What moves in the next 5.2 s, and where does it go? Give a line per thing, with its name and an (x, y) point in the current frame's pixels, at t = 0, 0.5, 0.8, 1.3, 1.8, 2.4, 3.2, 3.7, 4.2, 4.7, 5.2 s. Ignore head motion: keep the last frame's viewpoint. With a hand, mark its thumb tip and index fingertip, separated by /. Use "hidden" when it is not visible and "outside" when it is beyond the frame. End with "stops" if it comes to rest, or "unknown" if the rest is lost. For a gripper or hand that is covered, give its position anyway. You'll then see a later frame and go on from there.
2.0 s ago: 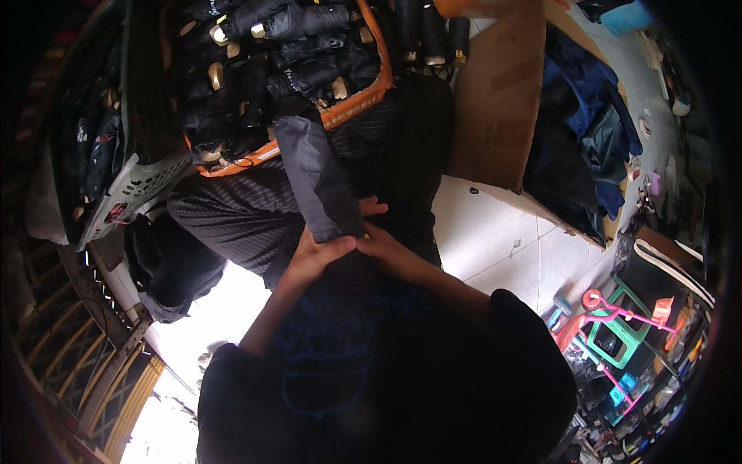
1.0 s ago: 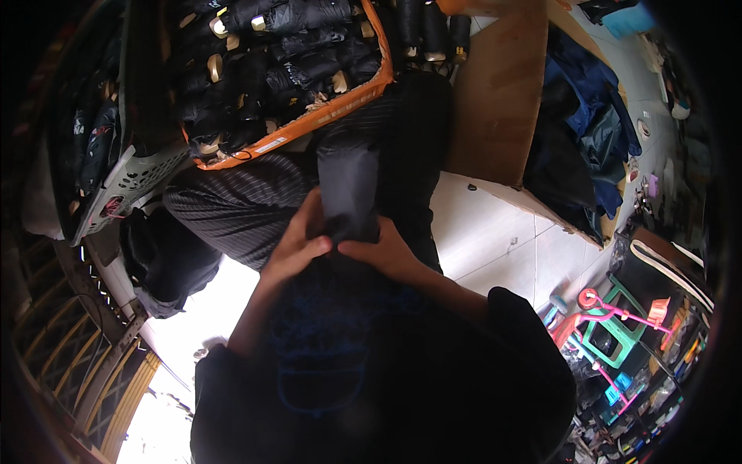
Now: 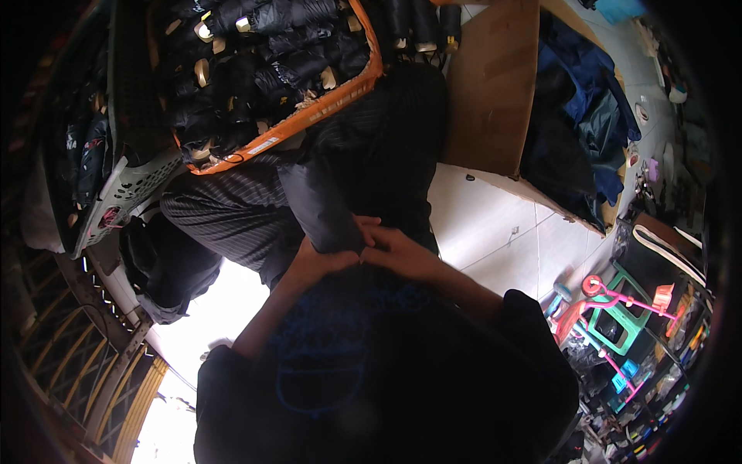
black umbrella in black sleeve: (323, 212) (325, 206) (325, 213) (302, 174) (299, 160) (280, 132) (388, 6) (381, 1) outside stops
folded black umbrella with tan handle: (290, 14) (290, 14) (290, 14) (290, 14) (290, 14) (290, 14) (290, 14) (290, 14) (290, 14) (305, 15) outside
left hand: (356, 259)/(363, 218) (337, 260)/(353, 199) (340, 248)/(356, 202) (321, 204)/(324, 157) (342, 208)/(342, 171) (340, 182)/(332, 155) (332, 169)/(312, 127) (228, 142)/(194, 113) (216, 132)/(196, 114) (256, 37)/(262, 25) (228, 22)/(233, 11)
right hand: (360, 254)/(356, 250) (356, 237)/(339, 216) (353, 258)/(343, 217) (345, 218)/(327, 216) (331, 211)/(321, 191) (323, 200)/(317, 197) (380, 20)/(408, 3) (386, 21)/(398, 5) (328, 83)/(328, 71) (330, 68)/(330, 54) (304, 85)/(310, 52)

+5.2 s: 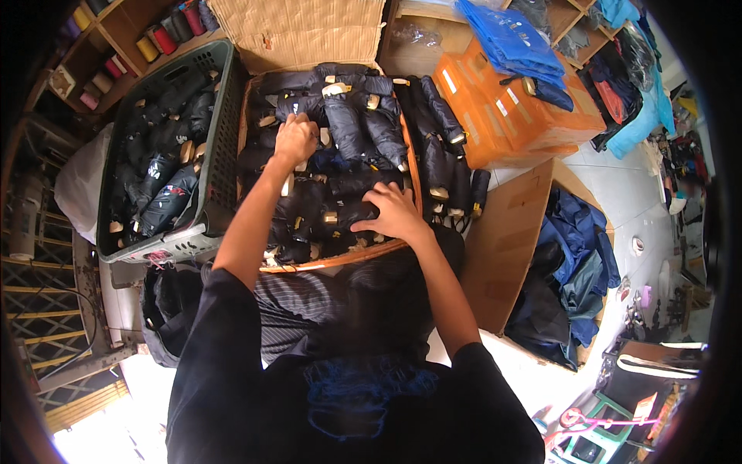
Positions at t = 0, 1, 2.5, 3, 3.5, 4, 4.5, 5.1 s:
folded blue umbrella: hidden hidden (282, 173) (372, 236) (334, 270) (340, 283) (354, 276) (369, 293)
blue umbrella sleeve: hidden hidden hidden hidden (552, 220) (577, 218) (426, 251) (389, 230)
folded black umbrella with tan handle: (344, 123) (357, 139) hidden hidden hidden hidden hidden hidden
left hand: (310, 142)/(316, 131) (331, 164)/(339, 141) (306, 197)/(279, 165) (332, 233)/(349, 213) (339, 257)/(346, 256) (340, 281)/(356, 269) (360, 301)/(379, 259) (371, 316)/(372, 267)
right hand: (358, 230)/(368, 202) (363, 170)/(367, 149) (391, 204)/(378, 195) (376, 261)/(390, 215) (565, 222)/(563, 211) (590, 225)/(590, 223) (450, 246)/(447, 239) (387, 241)/(390, 241)

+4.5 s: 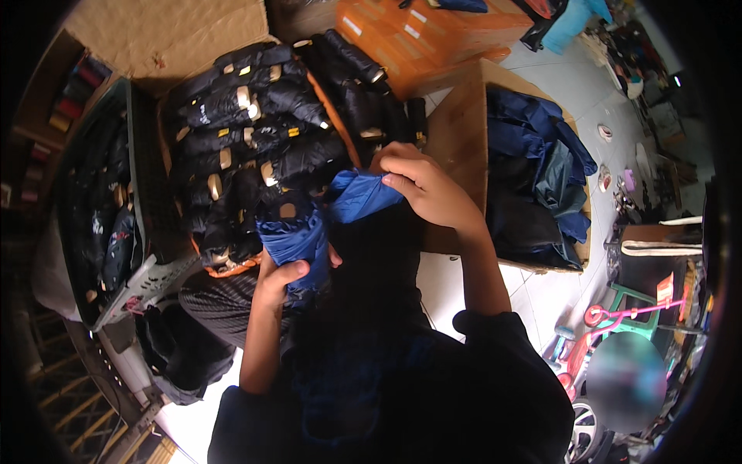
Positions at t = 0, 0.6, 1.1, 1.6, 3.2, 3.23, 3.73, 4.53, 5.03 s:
folded blue umbrella: (297, 246) (327, 258) (318, 281) (325, 287) (356, 282) (356, 283) (355, 282) (352, 293) (346, 289)
blue umbrella sleeve: (364, 194) (324, 188) (324, 187) (326, 194) (297, 235) (298, 235) (299, 237) (285, 248) (287, 249)
left hand: (307, 269)/(320, 220) (339, 281)/(321, 230) (330, 301)/(326, 254) (332, 288)/(324, 259) (329, 288)/(330, 264) (329, 286)/(330, 264) (319, 268)/(322, 255) (323, 287)/(314, 266) (309, 283)/(305, 271)
right hand: (387, 180)/(382, 174) (326, 199)/(330, 198) (313, 225)/(322, 219) (334, 237)/(328, 234) (357, 296)/(349, 260) (358, 296)/(349, 260) (363, 297)/(342, 258) (362, 305)/(335, 271) (354, 303)/(334, 268)

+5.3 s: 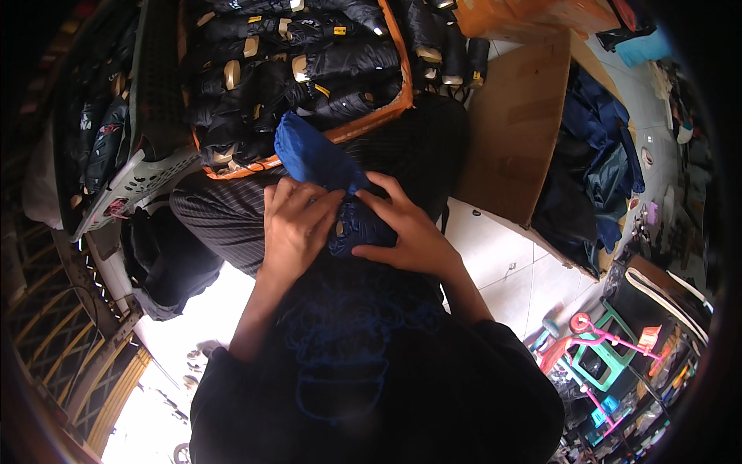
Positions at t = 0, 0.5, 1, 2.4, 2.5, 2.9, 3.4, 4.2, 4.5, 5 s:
folded blue umbrella: (359, 230) (363, 228) (348, 247) (349, 232) (349, 232) (339, 236) (344, 240) (356, 245) stops
blue umbrella sleeve: (317, 157) (304, 177) (296, 181) (300, 176) (297, 173) (287, 168) (293, 160) (318, 158) (312, 157) (322, 153)
left hand: (332, 207)/(340, 194) (341, 218)/(344, 207) (306, 201)/(305, 196) (322, 215)/(307, 202) (320, 215)/(301, 197) (307, 211)/(318, 189) (313, 215)/(324, 190) (333, 212)/(346, 191) (334, 215)/(340, 200) (344, 218)/(351, 202)
right hand: (357, 249)/(360, 194) (351, 249)/(363, 203) (346, 269)/(342, 208) (332, 221)/(345, 177) (334, 221)/(346, 177) (342, 207)/(345, 177) (360, 205)/(360, 197) (352, 213)/(366, 188) (352, 221)/(357, 198) (370, 206)/(362, 191)

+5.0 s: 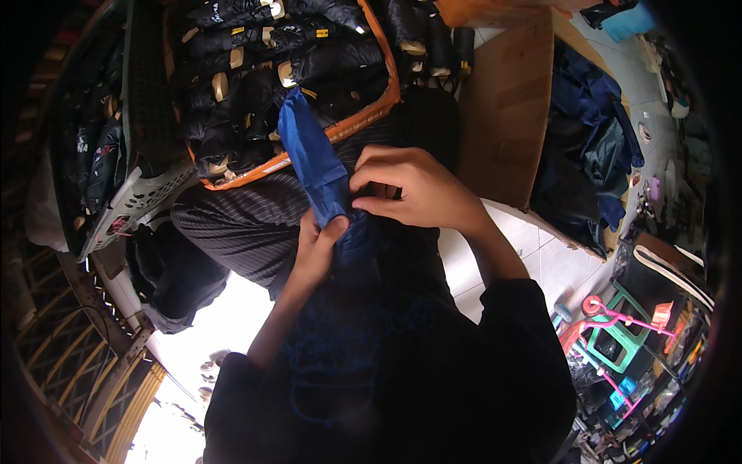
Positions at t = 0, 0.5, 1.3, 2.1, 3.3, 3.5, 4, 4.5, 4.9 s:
folded blue umbrella: (354, 244) (354, 243) (366, 247) (358, 252) (362, 246) (361, 247) (360, 245) (369, 242) (345, 238)
blue umbrella sleeve: (313, 155) (320, 153) (357, 161) (350, 160) (356, 156) (365, 159) (360, 167) (363, 155) (321, 160)
left hand: (340, 217)/(347, 201) (341, 213)/(348, 197) (369, 225)/(363, 199) (360, 235)/(362, 210) (370, 221)/(363, 200) (371, 224)/(365, 203) (347, 207)/(350, 189) (360, 227)/(344, 196) (347, 203)/(351, 180)
right hand: (365, 203)/(355, 189) (367, 199)/(370, 193) (392, 219)/(394, 212) (383, 225)/(386, 215) (382, 211)/(385, 206) (384, 218)/(386, 215) (384, 230)/(385, 211) (357, 200)/(355, 191) (338, 236)/(345, 199)

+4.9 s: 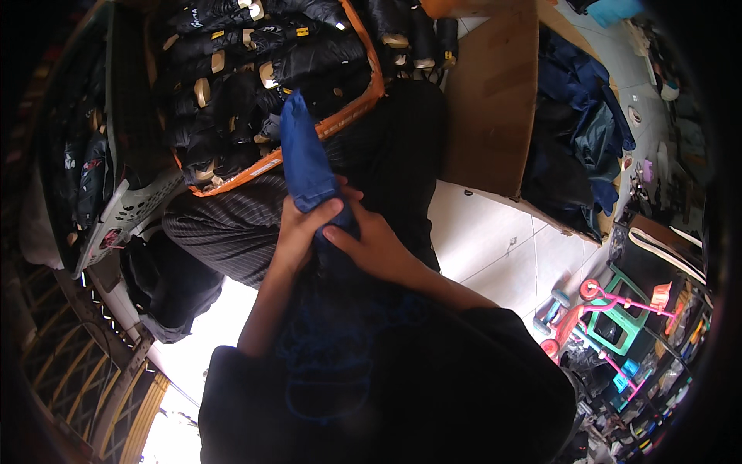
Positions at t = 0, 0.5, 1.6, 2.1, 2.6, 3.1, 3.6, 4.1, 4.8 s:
folded blue umbrella: (335, 235) (337, 242) (324, 234) (361, 235) (354, 231) (360, 251) (352, 252) (351, 248) (357, 240)
blue umbrella sleeve: (307, 159) (305, 170) (299, 159) (348, 165) (336, 158) (335, 185) (327, 184) (338, 175) (340, 177)
left hand: (335, 200)/(339, 177) (355, 229)/(348, 210) (293, 204)/(321, 173) (360, 212)/(369, 200) (363, 201)/(364, 183) (369, 239)/(368, 218) (322, 222)/(359, 218) (345, 228)/(326, 190) (369, 221)/(373, 205)
right hand: (328, 234)/(334, 196) (355, 199)/(348, 182) (331, 248)/(327, 216) (350, 251)/(354, 219) (349, 251)/(356, 219) (381, 251)/(378, 226) (369, 239)/(366, 221) (365, 239)/(359, 217) (358, 252)/(362, 226)

